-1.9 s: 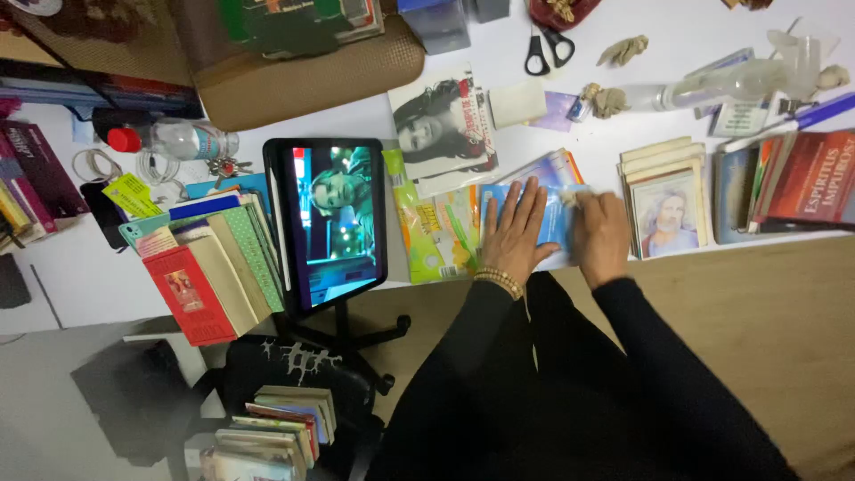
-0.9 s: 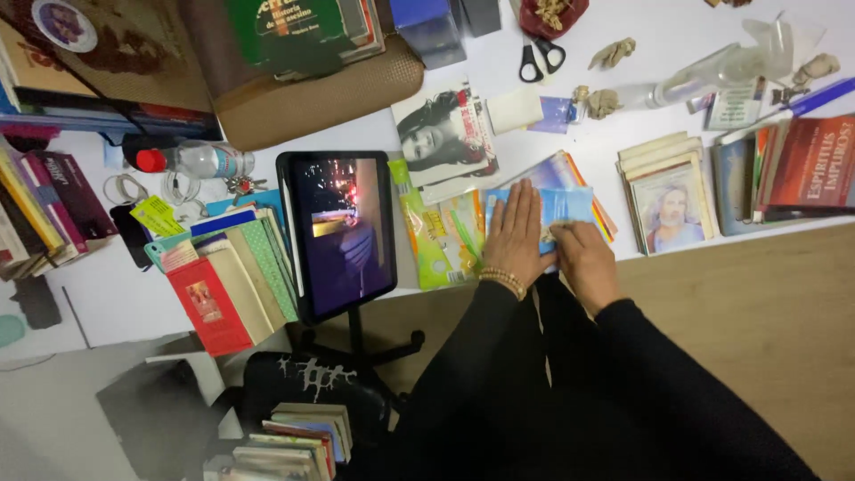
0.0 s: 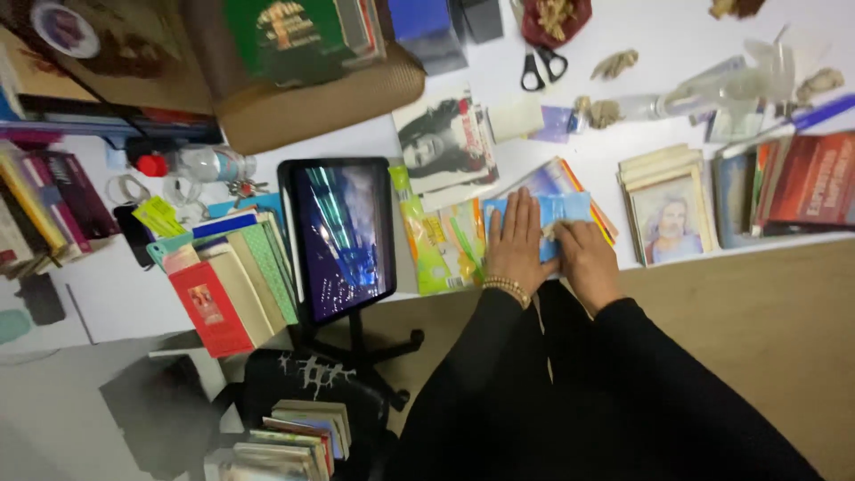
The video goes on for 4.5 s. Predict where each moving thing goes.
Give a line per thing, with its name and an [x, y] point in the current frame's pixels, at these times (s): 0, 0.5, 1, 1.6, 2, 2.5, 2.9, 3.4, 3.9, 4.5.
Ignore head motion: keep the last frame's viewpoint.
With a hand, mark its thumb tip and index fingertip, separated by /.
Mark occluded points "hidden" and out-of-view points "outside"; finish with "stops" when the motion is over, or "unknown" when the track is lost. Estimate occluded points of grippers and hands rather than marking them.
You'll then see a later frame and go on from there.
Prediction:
light blue booklet 'Sanación del Rechazo': [540, 226] [541, 227] [535, 229] [529, 235] [523, 235] [533, 239] [544, 243] [542, 244] [559, 232] [551, 224]
crumpled beige paper towel: [552, 231] [562, 231] [565, 198] [559, 233] [546, 202] [622, 253] [568, 255] [581, 269] [616, 253] [537, 203]
left hand: [560, 259]/[530, 197] [562, 258]/[529, 197] [562, 263]/[527, 200] [565, 261]/[529, 205] [559, 263]/[527, 206] [555, 280]/[539, 213] [557, 272]/[545, 215] [561, 270]/[542, 215] [536, 221]/[532, 213] [542, 260]/[528, 209]
right hand: [563, 249]/[557, 227] [566, 250]/[561, 230] [575, 209]/[573, 197] [574, 247]/[567, 230] [556, 215]/[548, 197] [632, 257]/[627, 260] [579, 269]/[572, 253] [588, 276]/[585, 264] [624, 252]/[622, 249] [547, 210]/[544, 201]

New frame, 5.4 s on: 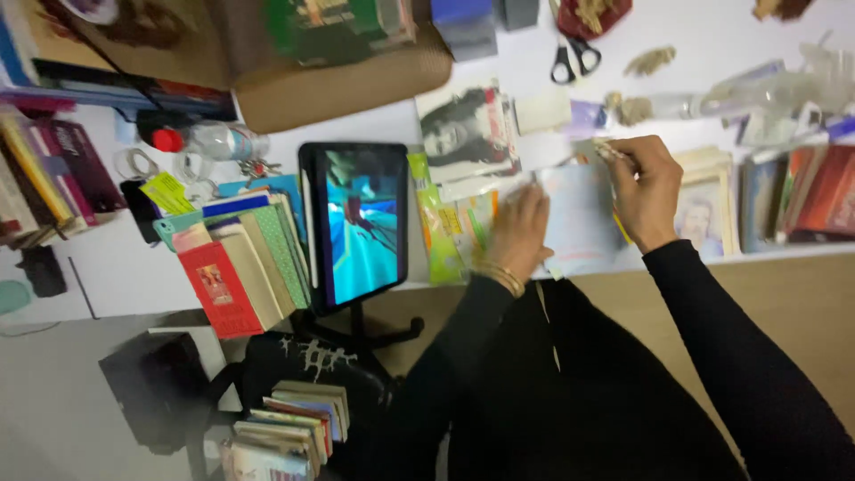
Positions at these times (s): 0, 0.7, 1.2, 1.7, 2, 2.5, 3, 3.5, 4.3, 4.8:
light blue booklet 'Sanación del Rechazo': [580, 219] [580, 212] [592, 208] [587, 247] [600, 255] [599, 261] [622, 284] [613, 224] [581, 237] [573, 238]
crumpled beige paper towel: [605, 151] [580, 269] [610, 194] [585, 231] [593, 224] [716, 215] [661, 204] [594, 244] [636, 143] [636, 143]
stack of booklets with Jesus portrait cover: [699, 204] [699, 204] [699, 204] [699, 204] [699, 204] [699, 204] [699, 204] [699, 204] [692, 207] [678, 195]
left hand: [551, 255]/[543, 198] [543, 223]/[543, 197] [576, 226]/[554, 217] [570, 230]/[576, 221] [590, 238]/[581, 229] [564, 231]/[553, 222] [590, 264]/[576, 248] [573, 202]/[587, 200] [538, 257]/[561, 247] [675, 229]/[652, 207]
right hand: [615, 158]/[610, 148] [597, 278]/[585, 263] [619, 194]/[616, 187] [606, 252]/[598, 230] [606, 245]/[606, 224] [744, 215]/[731, 205] [662, 226]/[641, 220] [611, 281]/[601, 264] [691, 211]/[708, 189] [678, 224]/[721, 194]

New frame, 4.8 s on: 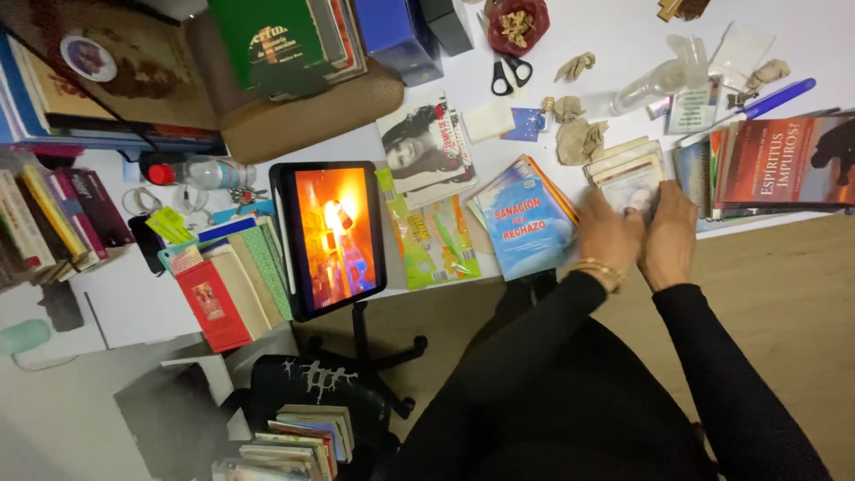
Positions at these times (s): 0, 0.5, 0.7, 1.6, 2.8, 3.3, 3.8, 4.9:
stack of booklets with Jesus portrait cover: [631, 187] [643, 206] [635, 257] [525, 236] [534, 215] [537, 231] [564, 217] [621, 214]
left hand: [632, 219]/[610, 201] [640, 214]/[615, 206] [624, 254]/[602, 244] [518, 237]/[489, 234] [506, 226]/[486, 190] [501, 225]/[488, 206] [519, 229]/[520, 231] [594, 231]/[583, 211]
right hand: [632, 213]/[665, 181] [655, 223]/[678, 201] [648, 256]/[644, 256] [535, 233]/[557, 234] [560, 240]/[560, 220] [565, 232]/[567, 213] [576, 255]/[571, 239] [628, 249]/[624, 223]

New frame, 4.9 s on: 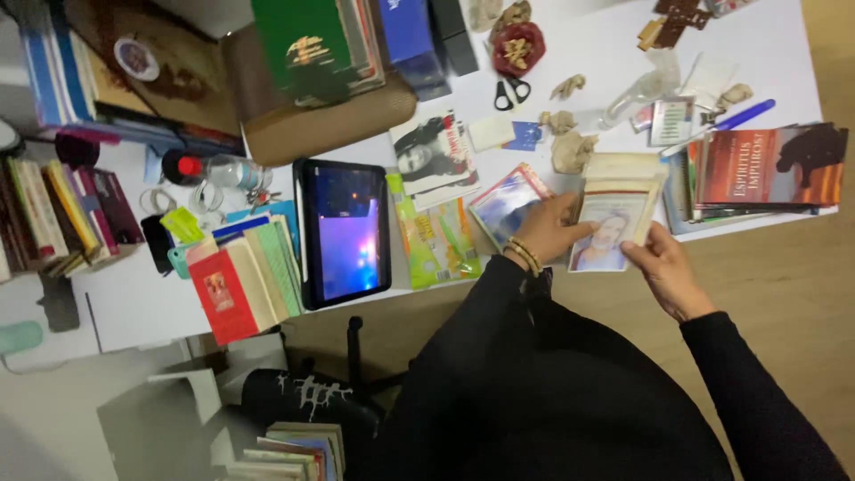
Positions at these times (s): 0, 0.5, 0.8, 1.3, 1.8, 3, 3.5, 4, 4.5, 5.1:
stack of booklets with Jesus portrait cover: [616, 214] [613, 203] [630, 203] [640, 213] [645, 211] [618, 201] stops
left hand: [591, 228]/[580, 212] [586, 222]/[565, 194] [604, 180]/[610, 137] [607, 191]/[624, 163] [613, 184]/[632, 154] [605, 228]/[587, 223] [592, 205]/[594, 230] [633, 218]/[588, 227] [551, 272]/[520, 215] [548, 269]/[528, 223]
right hand: [623, 247]/[618, 224] [619, 239]/[633, 228] [632, 229]/[652, 217] [642, 230]/[671, 228] [634, 239]/[656, 233] [615, 262]/[636, 213] [611, 265]/[612, 224] [606, 258]/[616, 223] [599, 195]/[595, 178] [566, 151]/[563, 148]

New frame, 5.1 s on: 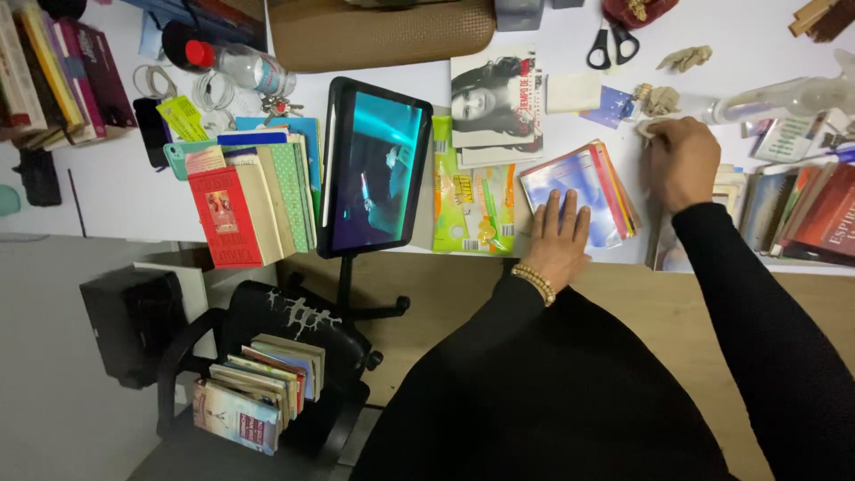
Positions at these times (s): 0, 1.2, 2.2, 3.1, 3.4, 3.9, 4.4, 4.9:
crumpled beige paper towel: [653, 134] [670, 212] [560, 193] [585, 163] [595, 214] [554, 185] [571, 267] [641, 158]
blue and white booklet 'Oración para destruir ataduras': [572, 200] [589, 216] [574, 209] [568, 207] [577, 204] [579, 208] [583, 209] [585, 201]
left hand: [589, 263]/[584, 210] [582, 186]/[575, 171] [552, 250]/[549, 182] [555, 248]/[548, 182] [552, 244]/[544, 180] [549, 239]/[545, 171] [554, 240]/[553, 176] [592, 243]/[570, 186]
right hand: [657, 138]/[654, 134] [695, 204]/[687, 194] [576, 226]/[565, 193] [592, 194]/[591, 161] [604, 244]/[596, 216] [566, 210]/[550, 189] [587, 283]/[570, 264] [704, 161]/[754, 143]

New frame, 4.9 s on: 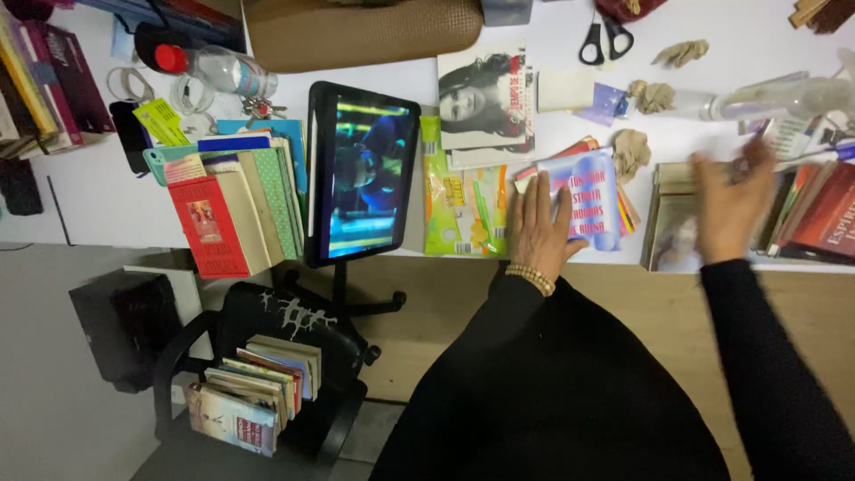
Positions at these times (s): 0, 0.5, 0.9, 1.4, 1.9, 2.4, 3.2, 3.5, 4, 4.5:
crumpled beige paper towel: [631, 154] [631, 154] [631, 154] [631, 154] [631, 154] [631, 154] [562, 250] [585, 155] [581, 174] [577, 250]
clear spray bottle: [788, 99] [795, 141] [646, 305] [734, 234] [797, 86] [790, 94] stops
left hand: [586, 245]/[564, 187] [579, 220]/[553, 167] [569, 204]/[554, 152] [549, 207]/[547, 182] [536, 224]/[545, 206] [547, 231]/[545, 200] [547, 246]/[551, 176] [550, 251]/[549, 175] [548, 249]/[547, 165] [547, 252]/[557, 175]
right hand: [702, 161]/[754, 142] [833, 83]/[802, 102] [599, 253]/[608, 252] [752, 197]/[740, 206] [838, 61]/[835, 47] [787, 119]/outside [573, 260]/[562, 243] [589, 177]/[587, 162] [582, 190]/[582, 170] [586, 261]/[572, 241]

